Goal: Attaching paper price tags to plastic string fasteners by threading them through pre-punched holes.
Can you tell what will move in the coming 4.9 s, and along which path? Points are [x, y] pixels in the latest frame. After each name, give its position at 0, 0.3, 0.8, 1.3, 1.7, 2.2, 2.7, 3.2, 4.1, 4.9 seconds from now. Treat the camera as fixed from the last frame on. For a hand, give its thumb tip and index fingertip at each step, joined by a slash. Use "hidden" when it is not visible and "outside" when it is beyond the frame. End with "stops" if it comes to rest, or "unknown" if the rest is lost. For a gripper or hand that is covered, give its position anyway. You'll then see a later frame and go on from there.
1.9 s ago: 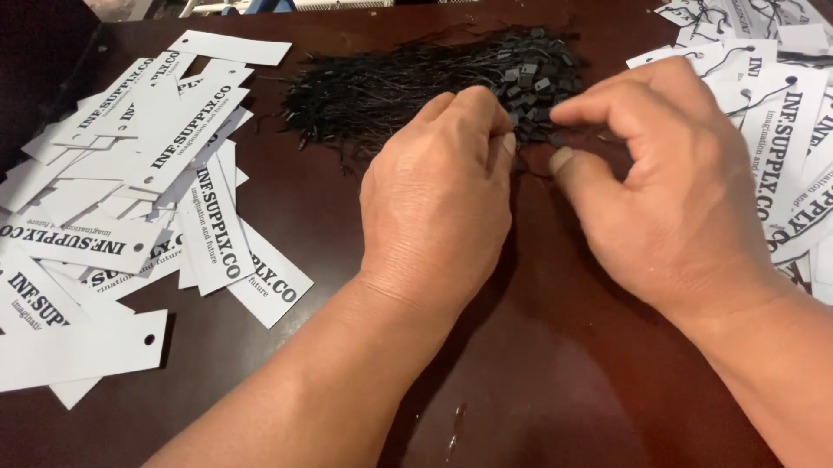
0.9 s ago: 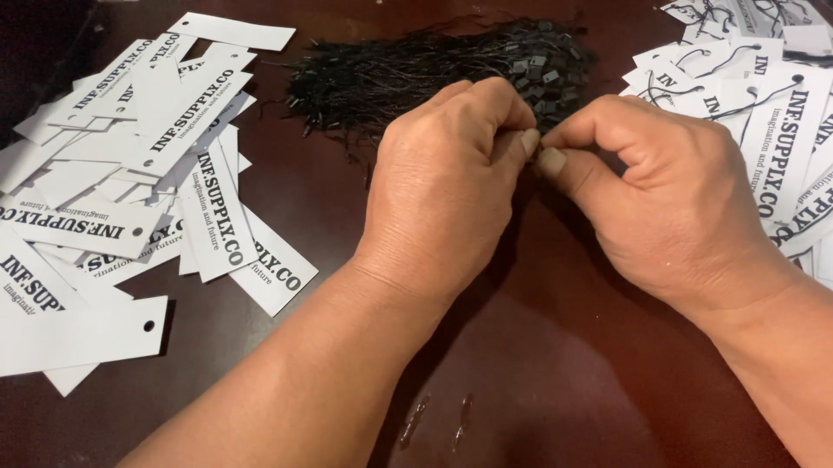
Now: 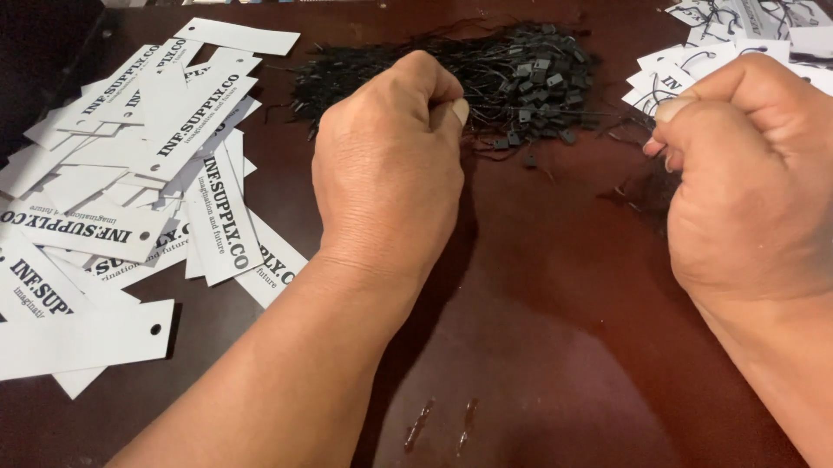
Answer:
white printed paper tag: [198, 127] [198, 127] [198, 127] [198, 127] [198, 127] [198, 127] [198, 127] [198, 127] [188, 96] [134, 81]
black string fastener: [573, 117] [574, 117] [542, 158] [541, 156] [542, 144] [559, 159] [548, 158] [556, 169] [548, 204] [544, 204]
left hand: [444, 112]/[455, 121] [419, 115]/[454, 101] [522, 153]/[539, 124] [516, 168]/[548, 156] [534, 152]/[543, 143] [560, 147]/[533, 156] [525, 155]/[541, 149] [551, 153]/[563, 132] [208, 109]/[154, 106] [118, 96]/[88, 130]
right hand: [677, 114]/[665, 134] [670, 114]/[660, 136] [574, 156]/[577, 110] [567, 156]/[566, 125] [557, 171]/[549, 115] [562, 172]/[560, 171] [560, 164]/[565, 143] [548, 184]/[550, 178] [575, 166]/[575, 184] [570, 170]/[572, 191]

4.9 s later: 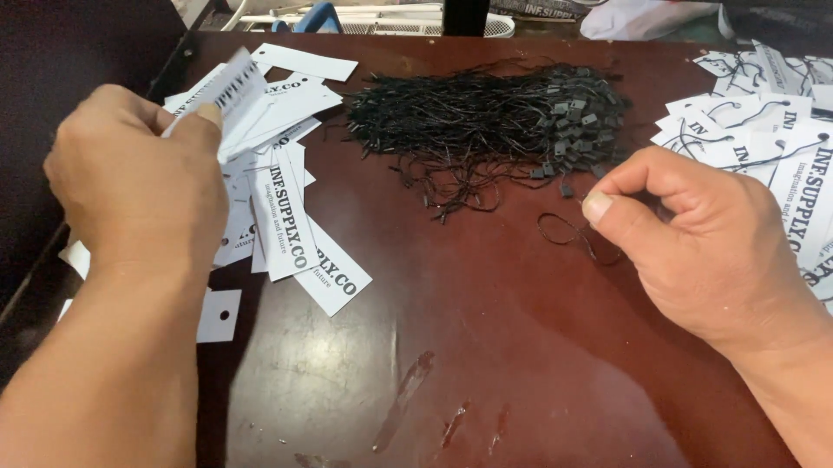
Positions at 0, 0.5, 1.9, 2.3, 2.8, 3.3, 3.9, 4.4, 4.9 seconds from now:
white printed paper tag: [219, 101] [356, 110] [614, 254] [613, 244] [611, 275] [615, 301] [628, 311] [663, 287] [682, 229]
black string fastener: [575, 234] [578, 235] [581, 269] [574, 245] [591, 273] [597, 306] [608, 319] [658, 351] [628, 180]
left hand: [202, 114]/[174, 140] [337, 133]/[316, 114] [610, 177]/[622, 181] [592, 169]/[611, 176] [614, 208]/[614, 203] [598, 211]/[608, 219] [598, 219]/[597, 220] [588, 220]/[580, 221] [561, 210]/[558, 223]
right hand: [601, 205]/[602, 224] [607, 198]/[608, 215] [666, 173]/[657, 183] [633, 201]/[634, 216] [620, 201]/[619, 220] [607, 213]/[611, 237] [613, 213]/[588, 224] [608, 225]/[596, 226] [676, 162]/[715, 124]

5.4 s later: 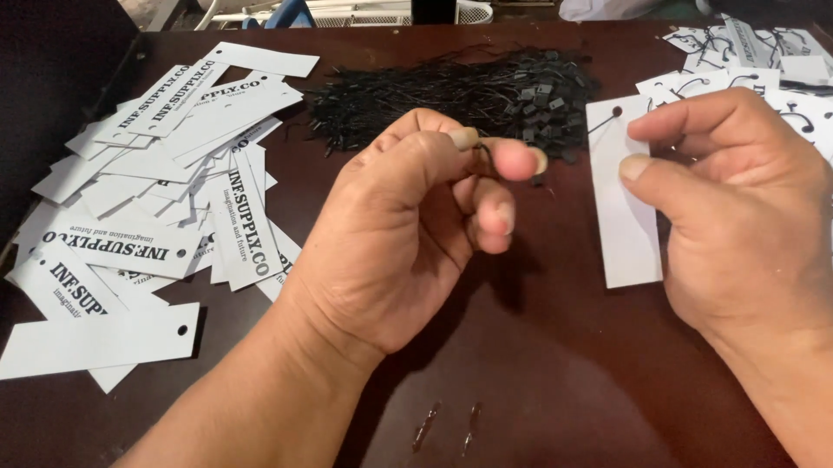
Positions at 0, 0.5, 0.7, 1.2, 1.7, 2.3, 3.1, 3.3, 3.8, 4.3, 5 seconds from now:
white printed paper tag: [625, 191] [625, 196] [600, 227] [583, 202] [658, 143] [745, 133] [823, 139] [772, 162] [755, 149] stops
black string fastener: [592, 129] [589, 145] [579, 164] [520, 174] [623, 84] [709, 92] [762, 89] [731, 106] stops
left hand: [473, 147]/[450, 162] [539, 196]/[514, 217] [584, 220]/[552, 223] [550, 182]/[521, 231] [548, 198]/[546, 226] [660, 297]/[659, 268] [522, 194]/[545, 196] [438, 156]/[466, 163] [432, 181]/[462, 182] [439, 192]/[468, 199] [442, 194]/[469, 207]
right hand: [622, 166]/[645, 128] [632, 144]/[637, 127] [617, 161]/[624, 162] [612, 197]/[626, 217] [674, 185]/[709, 143] [764, 182]/[763, 147] [784, 184]/[810, 140] [773, 189]/[808, 155] [584, 202]/[562, 184] [545, 226]/[535, 201] [555, 212]/[579, 218]

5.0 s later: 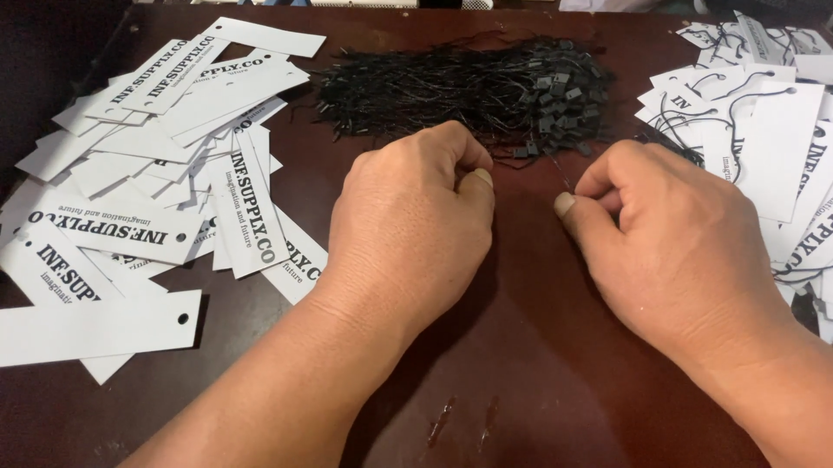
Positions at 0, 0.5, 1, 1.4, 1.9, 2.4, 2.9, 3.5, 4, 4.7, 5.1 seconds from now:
black string fastener: hidden hidden hidden [624, 161] [602, 175] [631, 146] [630, 128] [594, 196] [563, 209] [555, 214] [557, 217]
left hand: [461, 180]/[487, 195] [510, 197]/[526, 160] [567, 198]/[550, 196] [577, 179]/[560, 195] [577, 174]/[561, 185] [564, 155]/[558, 172] [521, 130]/[537, 136] [528, 152]/[534, 172] [544, 200]/[595, 130] [476, 131]/[490, 105] [291, 91]/[299, 91]
right hand: [570, 202]/[595, 209] [602, 184]/[625, 200] [660, 173]/[643, 158] [681, 164]/[670, 146] [620, 202]/[604, 145] [680, 157]/[648, 151] [719, 143]/[689, 134] [704, 170]/[694, 110] [575, 217]/[573, 190] [564, 226]/[570, 229] [568, 223]/[576, 232]

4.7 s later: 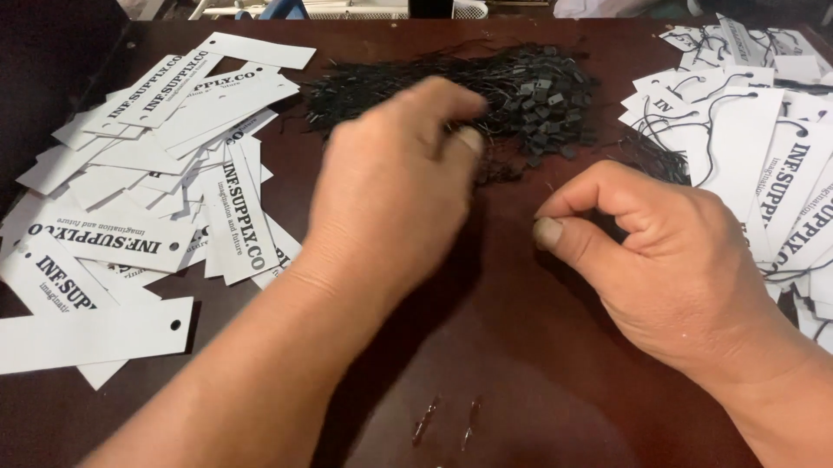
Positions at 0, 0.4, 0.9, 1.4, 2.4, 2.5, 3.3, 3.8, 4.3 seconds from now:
black string fastener: [538, 217] [540, 220] [542, 221] [542, 221] [531, 213] [533, 210] [536, 200] stops
pile of white paper tags: [163, 204] [163, 204] [163, 204] [163, 204] [197, 199] [194, 200] [174, 203] [155, 181] [171, 175]
left hand: [456, 138]/[470, 112] [280, 103]/[288, 103] [246, 117]/[220, 106] [245, 119]/[233, 123] [276, 63]/[262, 43] [273, 75]/[258, 59] [243, 64]/[221, 50] [233, 224]/[166, 158] [234, 168]/[190, 163]
right hand: [546, 229]/[553, 232] [550, 226]/[558, 234] [557, 228]/[557, 235] [556, 228]/[558, 239] [544, 219]/[547, 232] [548, 219]/[551, 231] [551, 210]/[554, 224] [556, 218]/[559, 232] [557, 215]/[558, 232]

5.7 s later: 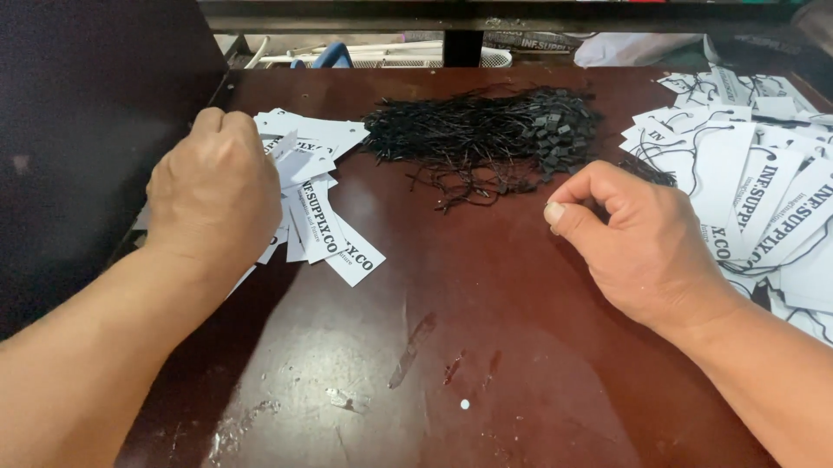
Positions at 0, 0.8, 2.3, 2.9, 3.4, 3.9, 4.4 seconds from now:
black string fastener: [548, 204] [554, 204] [550, 205] [548, 207] [550, 205] [570, 190] [569, 192]
white printed paper tag: hidden hidden [217, 109] [237, 64] [405, 192] [544, 210] [555, 204]
left hand: [247, 161]/[241, 168] [207, 166]/[231, 143] [191, 106]/[180, 118] [202, 97]/[221, 81] [381, 187]/[398, 148] [526, 229]/[557, 206] [537, 238]/[575, 194]
right hand: [560, 211]/[560, 225] [565, 211]/[564, 225] [560, 211]/[560, 226] [558, 213]/[560, 225] [563, 211]/[561, 222] [582, 195]/[583, 202] [577, 197]/[579, 207]

